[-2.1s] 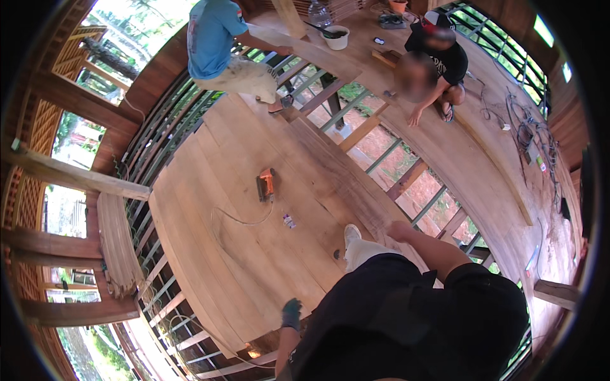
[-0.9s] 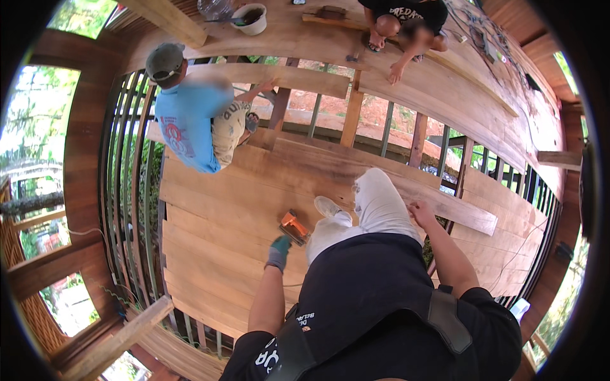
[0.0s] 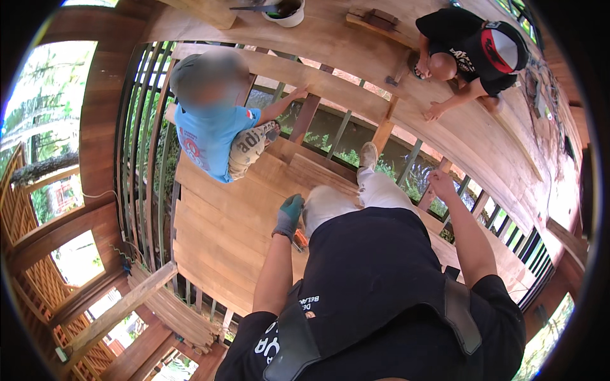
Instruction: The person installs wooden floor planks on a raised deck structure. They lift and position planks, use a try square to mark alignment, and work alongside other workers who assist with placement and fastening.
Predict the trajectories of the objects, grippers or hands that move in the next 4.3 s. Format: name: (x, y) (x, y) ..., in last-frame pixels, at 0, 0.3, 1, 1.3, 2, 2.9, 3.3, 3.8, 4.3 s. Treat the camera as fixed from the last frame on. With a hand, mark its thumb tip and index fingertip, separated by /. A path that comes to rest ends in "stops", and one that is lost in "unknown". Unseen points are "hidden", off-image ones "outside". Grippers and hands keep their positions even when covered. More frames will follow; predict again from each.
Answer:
left hand: (298, 197)/(301, 197) (297, 203)/(300, 205) (296, 190)/(297, 191) (291, 162)/(292, 164) (301, 151)/(299, 154) (338, 196)/(331, 199) (353, 125)/(350, 122) (347, 106)/(356, 93) unknown
right hand: (428, 179)/(429, 178) (431, 179)/(432, 180) (426, 187)/(425, 189) (424, 202)/(423, 207) (410, 214)/(409, 216) (369, 207)/(372, 212) (387, 135)/(391, 135) (384, 130)/(386, 109) (380, 125)/(384, 103)

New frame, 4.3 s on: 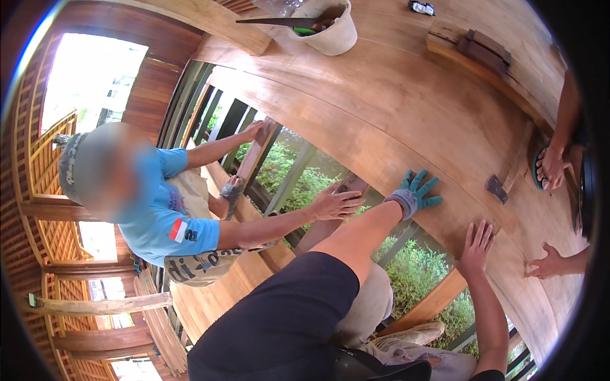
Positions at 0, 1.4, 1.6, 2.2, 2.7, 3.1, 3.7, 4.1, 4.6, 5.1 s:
right hand: (455, 261)/(475, 224) (452, 263)/(471, 233) (453, 259)/(471, 230) (458, 253)/(466, 234) (458, 253)/(466, 234) (462, 252)/(467, 232) (462, 255)/(469, 234) (445, 270)/(449, 255) (468, 307)/(464, 305) (504, 302)/(497, 294)

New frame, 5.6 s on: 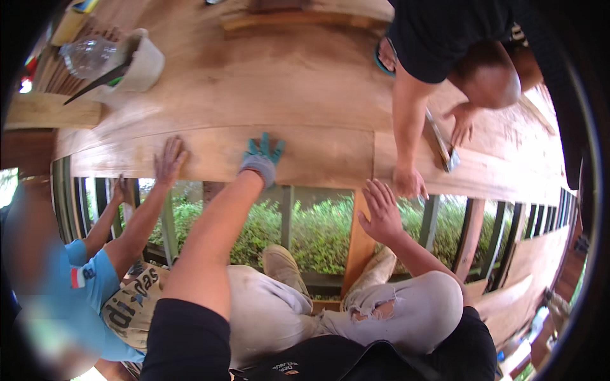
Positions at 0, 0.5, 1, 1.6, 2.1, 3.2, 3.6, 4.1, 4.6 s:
left hand: (268, 177)/(278, 143) (280, 160)/(279, 137) (286, 187)/(296, 161) (291, 179)/(300, 149) (304, 204)/(300, 188) (184, 292)/(185, 277) (257, 304)/(250, 301) (455, 370)/(445, 367) (443, 371)/(435, 363)
right hand: (362, 211)/(367, 193) (355, 202)/(354, 183) (375, 234)/(381, 225) (372, 307)/(385, 303) (365, 308)/(389, 299) outside outside outside outside

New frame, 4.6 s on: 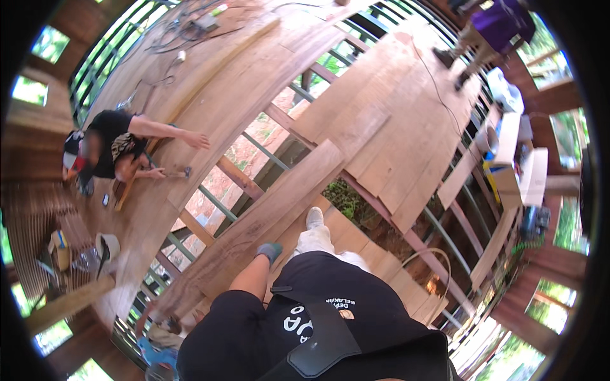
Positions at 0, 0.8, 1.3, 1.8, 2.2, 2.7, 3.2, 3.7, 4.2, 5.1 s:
try square with steel blade and orange handle: hidden (303, 14) (303, 14) (303, 14) (303, 14) (303, 14) (302, 12) (312, 13) (340, 6) hidden
left hand: (270, 247)/(265, 247) (339, 165)/(336, 172) (339, 148)/(338, 155) (313, 67)/(316, 71) (365, 85)/(369, 89) (372, 53)/(370, 62) (373, 46)/(371, 51) (370, 43)/(371, 50) (379, 51)/(374, 55) (399, 123)/(396, 125)
right hand: (383, 293)/(381, 295) (449, 134)/(448, 136) (394, 52)/(393, 55) (414, 50)/(415, 54) (391, 27)/(391, 29) (377, 24)/(376, 24) (322, 21)/(314, 18) (327, 36)/(320, 34) (355, 25)/(346, 29) (326, 65)/(315, 63)

